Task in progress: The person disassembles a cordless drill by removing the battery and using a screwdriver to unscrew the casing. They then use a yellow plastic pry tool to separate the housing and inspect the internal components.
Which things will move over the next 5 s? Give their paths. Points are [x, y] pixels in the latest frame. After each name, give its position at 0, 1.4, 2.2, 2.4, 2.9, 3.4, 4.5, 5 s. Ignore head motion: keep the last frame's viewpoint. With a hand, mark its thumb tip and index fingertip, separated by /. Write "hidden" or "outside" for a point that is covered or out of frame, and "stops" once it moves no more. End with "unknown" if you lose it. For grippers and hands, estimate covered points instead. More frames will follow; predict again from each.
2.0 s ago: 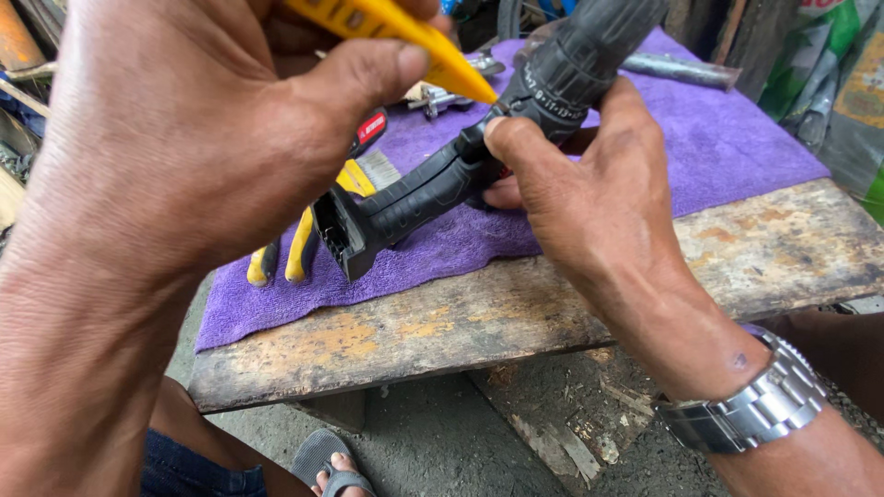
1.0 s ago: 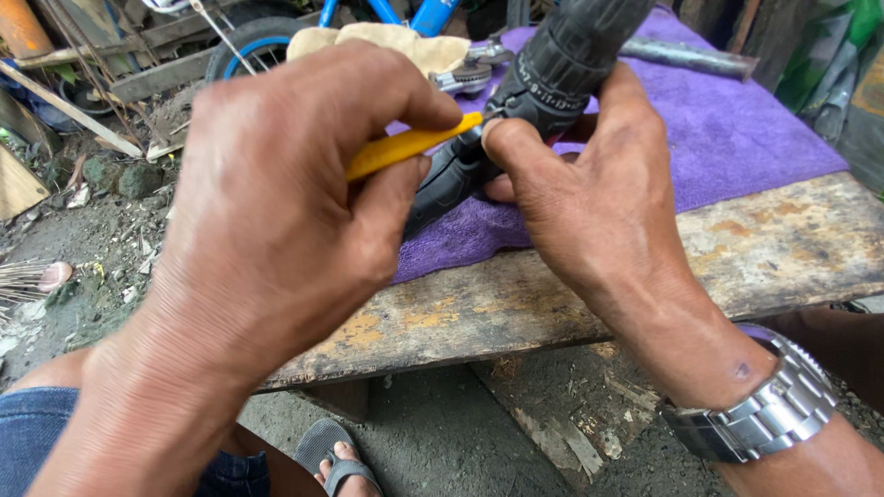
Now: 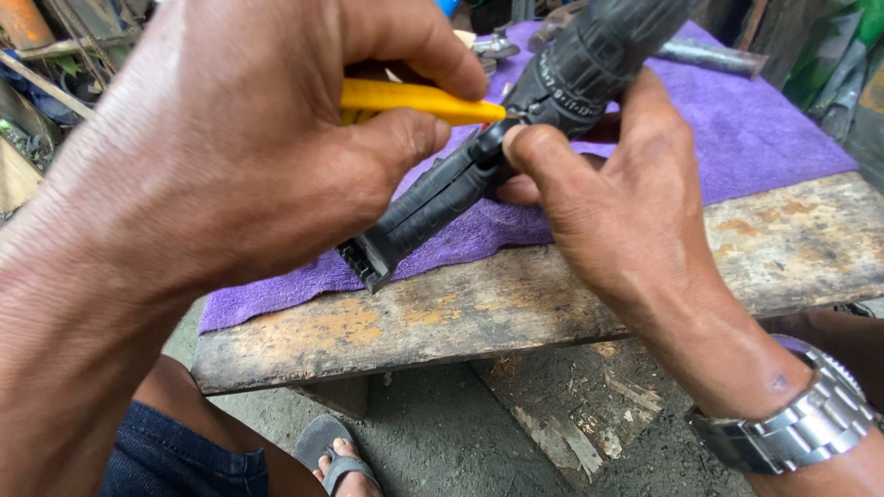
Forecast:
black cordless drill: [508, 130] [537, 121] [525, 120] [530, 119] [522, 115] [524, 118] [521, 117] [509, 119]
yellow plastic pry tool: [370, 97] [392, 137] [383, 152] [384, 152] [385, 148] [397, 124] [367, 133] [356, 139]
left hand: [430, 120]/[454, 81] [451, 155]/[480, 99] [438, 157]/[453, 113] [441, 150]/[458, 105] [442, 146]/[455, 104] [445, 123]/[463, 85] [426, 151]/[441, 115] [421, 149]/[441, 103]
right hand: [527, 137]/[553, 87] [571, 98]/[570, 75] [567, 100]/[561, 73] [560, 99]/[560, 64] [549, 109]/[547, 62] [552, 108]/[556, 70] [506, 143]/[550, 59] [499, 150]/[537, 61]

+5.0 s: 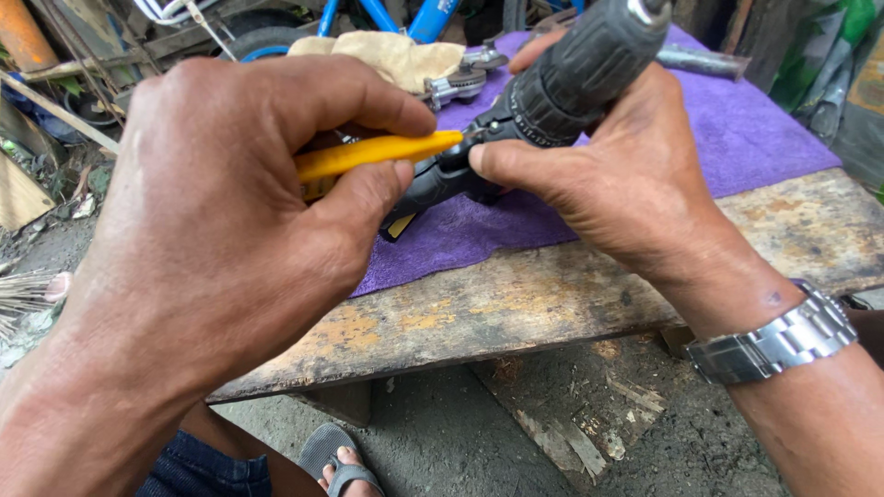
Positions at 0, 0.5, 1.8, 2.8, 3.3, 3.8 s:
black cordless drill: [490, 131] [489, 136] [508, 123] [508, 115] [510, 127] [512, 130]
yellow plastic pry tool: [338, 159] [334, 145] [384, 145] [431, 159] [372, 146] [372, 149]
left hand: [401, 165]/[418, 122] [388, 156]/[418, 117] [418, 153]/[434, 106] [430, 167]/[451, 123] [421, 164]/[437, 137] [425, 167]/[445, 129]
right hand: [482, 161]/[515, 75] [481, 170]/[514, 81] [502, 146]/[538, 79] [498, 144]/[529, 106] [503, 155]/[537, 77] [504, 162]/[527, 70]

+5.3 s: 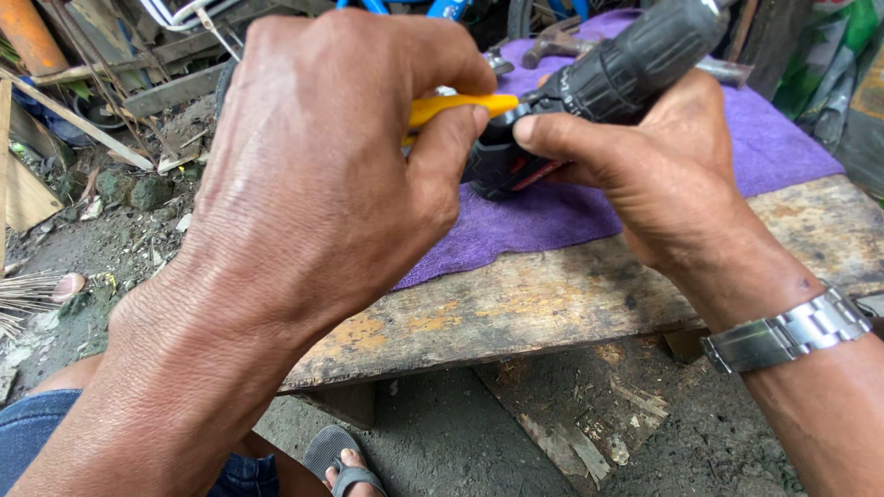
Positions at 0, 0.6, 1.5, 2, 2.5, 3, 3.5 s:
black cordless drill: [532, 110] [537, 106] [539, 126] [550, 125] [581, 140] [595, 137] [606, 134]
yellow plastic pry tool: [428, 110] [485, 117] [498, 124] [341, 6] [367, 189] [384, 184] [388, 179]
left hand: [480, 109]/[477, 82] [474, 124]/[475, 97] [471, 123]/[471, 96] outside/[332, 26] [401, 196]/[387, 189] [410, 195]/[404, 188] [417, 186]/[401, 188]
right hand: [531, 132]/[548, 102] [526, 138]/[565, 71] [569, 97]/[575, 81] [592, 95]/[598, 79] [619, 115]/[610, 81] [637, 105]/[622, 74] [664, 88]/[653, 70]

